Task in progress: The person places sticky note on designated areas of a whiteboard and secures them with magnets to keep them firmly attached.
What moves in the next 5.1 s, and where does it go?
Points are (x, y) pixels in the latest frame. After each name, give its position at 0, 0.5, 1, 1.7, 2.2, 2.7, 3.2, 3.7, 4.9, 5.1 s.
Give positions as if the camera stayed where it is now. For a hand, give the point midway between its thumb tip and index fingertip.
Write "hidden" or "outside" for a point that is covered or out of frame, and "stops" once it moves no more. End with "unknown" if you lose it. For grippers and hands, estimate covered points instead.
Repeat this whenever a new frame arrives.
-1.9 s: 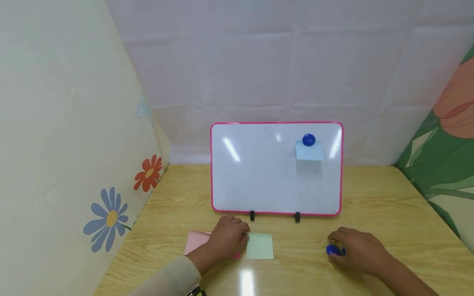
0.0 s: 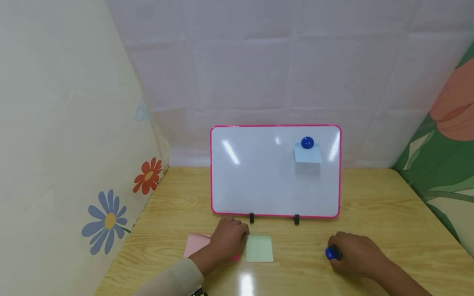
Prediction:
light green sticky note: (259, 248) (259, 248) (260, 249) (263, 245) (263, 239) (261, 235) (260, 228) (261, 224) (261, 213) (262, 212)
round blue magnet: (332, 253) (330, 250) (330, 245) (329, 238) (328, 235) (328, 229) (327, 225) (326, 220) (319, 210) (319, 208)
left hand: (238, 236) (237, 237) (239, 236) (243, 231) (245, 227) (245, 223) (243, 216) (243, 213) (244, 201) (244, 199)
right hand: (323, 258) (320, 253) (320, 249) (319, 241) (318, 237) (319, 230) (318, 226) (316, 222) (311, 211) (310, 210)

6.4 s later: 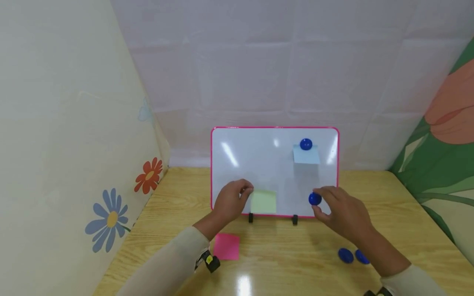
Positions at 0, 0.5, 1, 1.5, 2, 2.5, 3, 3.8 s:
light green sticky note: (264, 201) (264, 197) (266, 193) (267, 190) (267, 186) (267, 184) (266, 181) (267, 176)
round blue magnet: (315, 198) (314, 193) (313, 189) (312, 185) (310, 183) (309, 180) (307, 177) (306, 174)
left hand: (245, 190) (246, 185) (247, 182) (249, 179) (248, 175) (248, 173) (248, 170) (249, 165)
right hand: (306, 202) (305, 196) (305, 192) (304, 189) (301, 186) (301, 184) (299, 180) (297, 177)

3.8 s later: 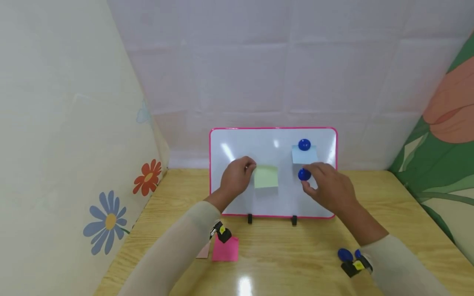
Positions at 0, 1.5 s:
right hand: (296, 177) (291, 168)

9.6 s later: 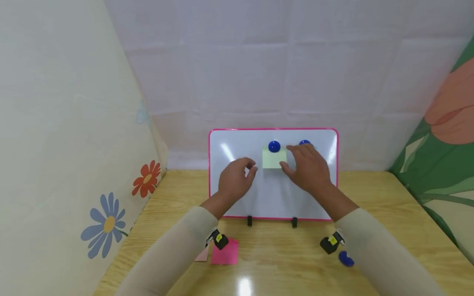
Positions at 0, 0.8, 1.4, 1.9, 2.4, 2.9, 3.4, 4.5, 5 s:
left hand: (248, 167) (244, 182) (237, 194) (232, 203) (229, 209) (224, 215) (221, 220) (216, 226) (214, 230)
right hand: (276, 156) (287, 174) (295, 185) (301, 193) (301, 199) (301, 203) (305, 210) (317, 223) (321, 227)

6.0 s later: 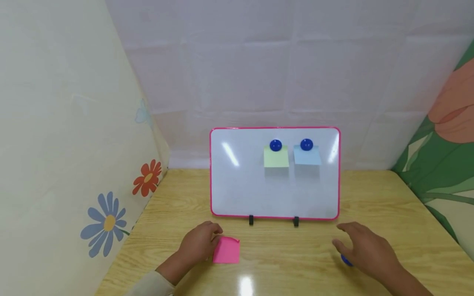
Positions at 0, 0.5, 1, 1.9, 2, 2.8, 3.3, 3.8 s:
round blue magnet: (347, 259) (347, 259) (347, 259) (348, 257) (348, 257) (348, 257) (347, 255) (345, 249)
right hand: (328, 235) (330, 241) (333, 246) (335, 255) (335, 256) (336, 260) (337, 257) (333, 251)

